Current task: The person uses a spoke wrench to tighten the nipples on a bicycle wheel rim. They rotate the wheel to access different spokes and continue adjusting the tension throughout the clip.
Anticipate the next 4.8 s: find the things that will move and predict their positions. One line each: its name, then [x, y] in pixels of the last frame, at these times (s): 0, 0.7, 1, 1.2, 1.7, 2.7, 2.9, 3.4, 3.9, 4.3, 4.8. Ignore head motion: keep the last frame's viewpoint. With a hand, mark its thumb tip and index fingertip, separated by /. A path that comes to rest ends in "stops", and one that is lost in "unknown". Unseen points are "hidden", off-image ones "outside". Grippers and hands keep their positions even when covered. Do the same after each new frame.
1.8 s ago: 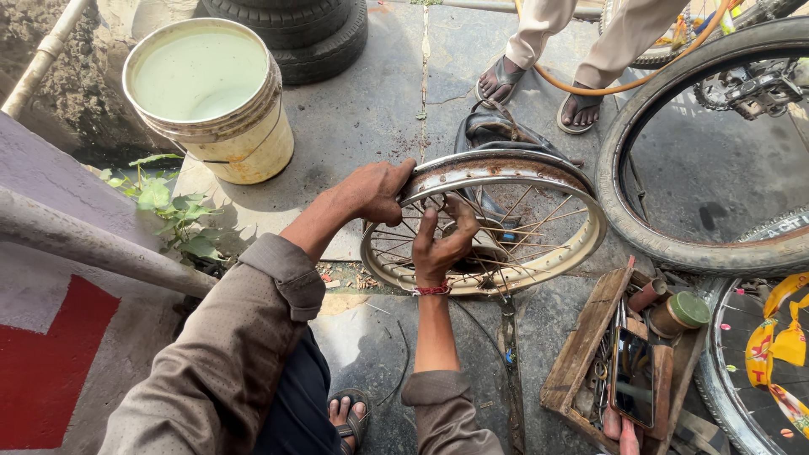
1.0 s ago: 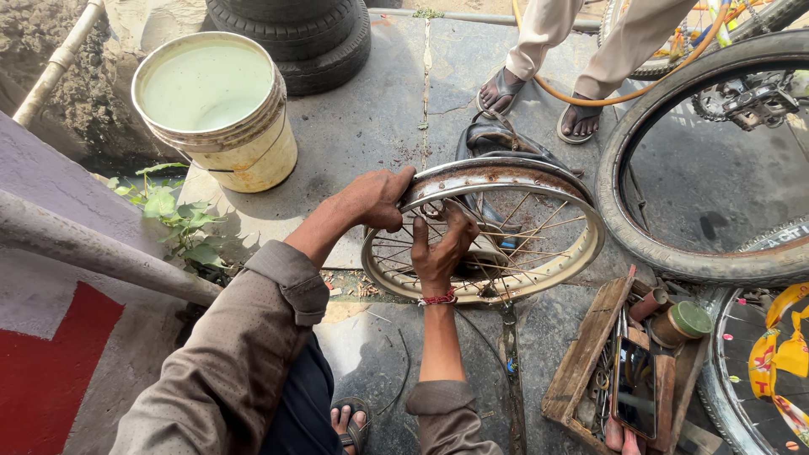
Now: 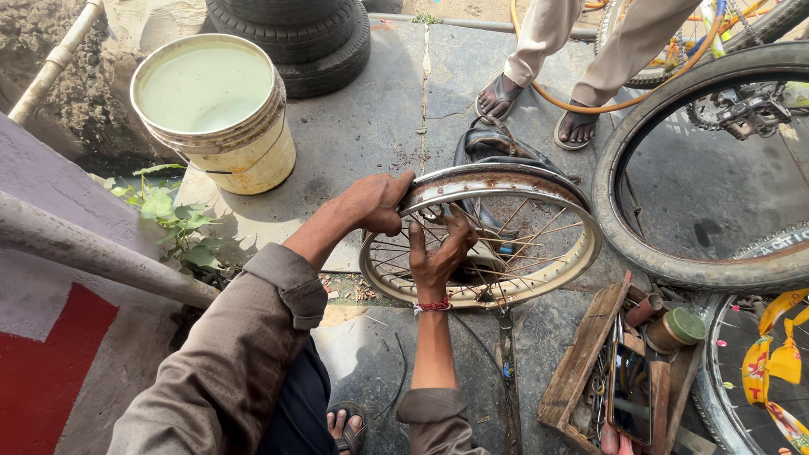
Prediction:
rusty spoked bicycle wheel: [480, 238] [480, 233] [481, 234] [480, 234] [480, 233] [489, 238] [497, 245] [494, 254] [490, 251] stops
small metal ring spoke wrench: [434, 214] [431, 211] [453, 209] [432, 210] [431, 209] [461, 224] [479, 235] hidden hidden hidden hidden
left hand: [390, 224]/[402, 192] [393, 215]/[402, 188] [393, 217]/[404, 189] [394, 217]/[402, 189] [394, 217]/[402, 189] [423, 250]/[430, 205] [444, 252]/[451, 207] [486, 257]/[493, 193] [497, 261]/[496, 183] stops
right hand: [425, 221]/[455, 205] [429, 213]/[441, 205] [438, 209]/[456, 204] [428, 215]/[440, 204] [429, 216]/[444, 204] [461, 226]/[475, 210] [477, 229]/[484, 212] [518, 231]/[520, 227] [509, 231]/[516, 226] [497, 230]/[500, 221] [492, 232]/[505, 217]

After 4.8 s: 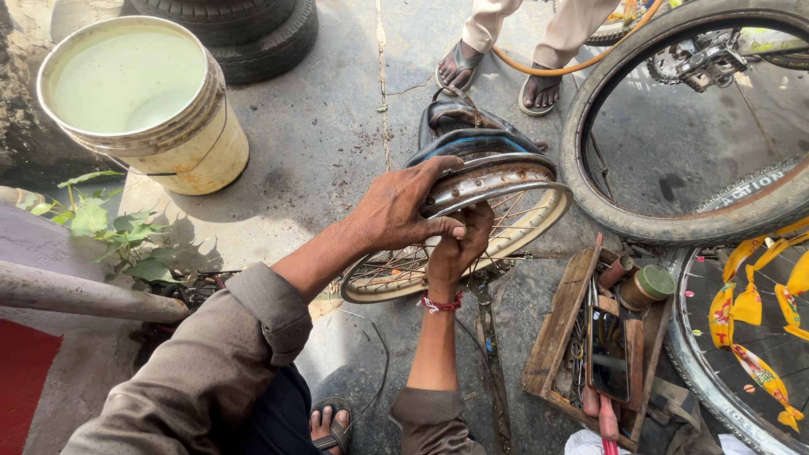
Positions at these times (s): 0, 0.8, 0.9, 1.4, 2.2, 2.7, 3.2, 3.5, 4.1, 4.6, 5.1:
small metal ring spoke wrench: hidden [472, 211] [472, 211] [470, 210] hidden hidden hidden hidden [530, 233] [505, 143] [504, 144]
left hand: [463, 237]/[455, 162] [461, 237]/[453, 164] [461, 237]/[453, 165] [459, 239]/[452, 165] [458, 242]/[455, 164] [457, 240]/[453, 165] [457, 238]/[452, 164] [456, 240]/[453, 166] [446, 200]/[462, 187] [447, 195]/[454, 183] [446, 195]/[454, 182]
right hand: [460, 211]/[472, 193] [452, 218]/[477, 201] [447, 219]/[467, 200] [448, 213]/[471, 197] [467, 201]/[457, 203] [451, 216]/[465, 193] [466, 199]/[466, 197] [447, 214]/[460, 198] [555, 226]/[538, 217] [507, 121]/[510, 139] [506, 122]/[510, 139]

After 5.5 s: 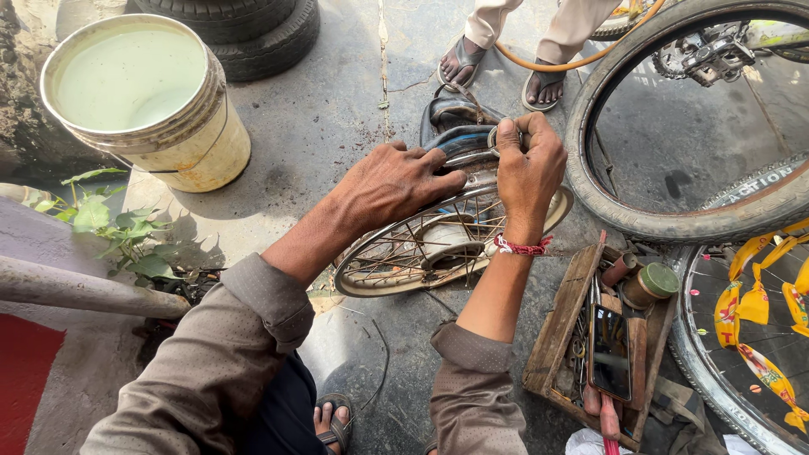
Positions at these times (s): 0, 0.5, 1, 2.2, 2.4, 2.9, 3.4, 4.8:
small metal ring spoke wrench: [503, 140] [511, 137] [519, 127] [416, 195] hidden hidden hidden hidden
left hand: [443, 191]/[460, 178] [350, 166]/[352, 167] [356, 188]/[360, 186] [374, 211]/[398, 161] [370, 208]/[397, 156] [381, 208]/[404, 160] [411, 214]/[423, 159] [397, 217]/[420, 166]
right hand: [504, 119]/[510, 136] [511, 113]/[520, 138] [531, 115]/[529, 132] [403, 200]/[421, 180] [414, 195]/[419, 176] [406, 196]/[423, 175] [442, 198]/[433, 188] [421, 207]/[439, 185]

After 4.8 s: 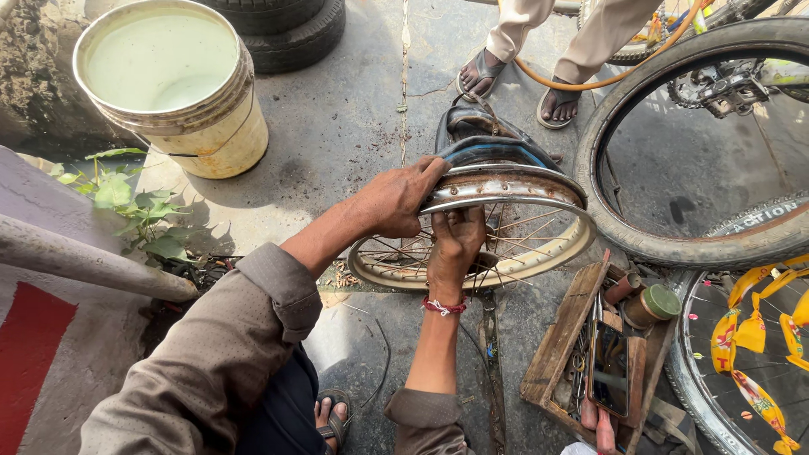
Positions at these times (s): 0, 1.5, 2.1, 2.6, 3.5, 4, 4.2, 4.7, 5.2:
right hand: [439, 211]/[458, 192] [457, 200]/[457, 194] [460, 204]/[459, 193] [449, 203]/[450, 193] [450, 205]/[446, 196] [459, 196]/[457, 183] [457, 198]/[458, 186] [462, 201]/[459, 202] [452, 199]/[449, 192]

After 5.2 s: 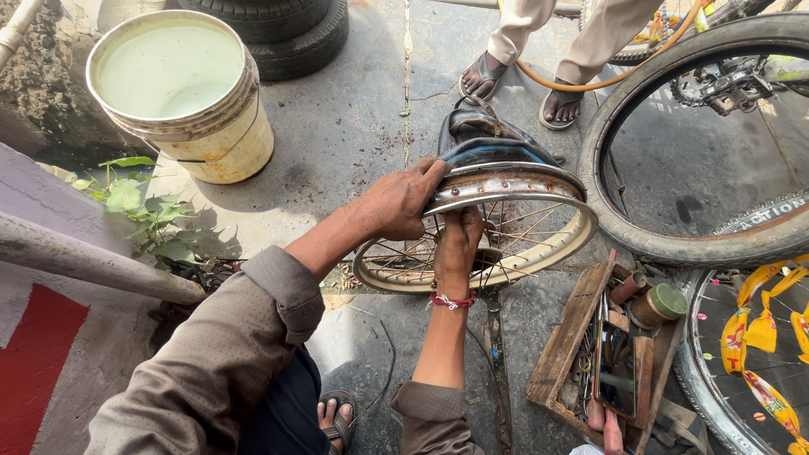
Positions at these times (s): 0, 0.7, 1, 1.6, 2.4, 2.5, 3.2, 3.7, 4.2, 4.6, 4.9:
rusty spoked bicycle wheel: [475, 229] [476, 229] [476, 229] [476, 229] [476, 229] [477, 229] [486, 235] [501, 242] [487, 231] [482, 232] [479, 233]
small metal ring spoke wrench: hidden hidden hidden hidden hidden hidden hidden [614, 202] [548, 158] [541, 156] [534, 155]
left hand: [416, 220]/[443, 172] [416, 220]/[443, 171] [415, 220]/[442, 169] [414, 223]/[441, 173] [418, 222]/[443, 172] [418, 223]/[442, 172] [457, 222]/[477, 161] [508, 232]/[520, 216] [492, 209]/[501, 204] [484, 207]/[496, 203] [479, 205]/[489, 200]
right hand: [455, 199]/[451, 193] [456, 198]/[454, 194] [458, 204]/[455, 194] [447, 212]/[450, 195] [459, 201]/[462, 195] [460, 199]/[466, 195] [481, 213]/[477, 205] [619, 205]/[608, 215] [542, 143]/[558, 160] [534, 140]/[549, 159] [528, 139]/[544, 158]

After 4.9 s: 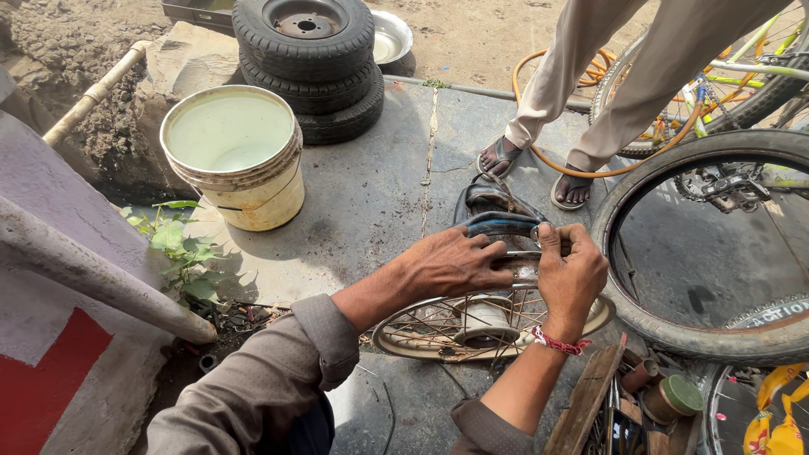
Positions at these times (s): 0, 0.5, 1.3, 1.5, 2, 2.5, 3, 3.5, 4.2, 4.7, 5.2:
left hand: [491, 278]/[502, 274] [490, 277]/[504, 274] [485, 280]/[500, 272] [487, 279]/[496, 268] [485, 277]/[499, 267] [486, 278]/[497, 268] [485, 278]/[497, 268] [483, 277]/[494, 267] [481, 276]/[493, 267] [481, 277]/[491, 267] [436, 235]/[424, 236]

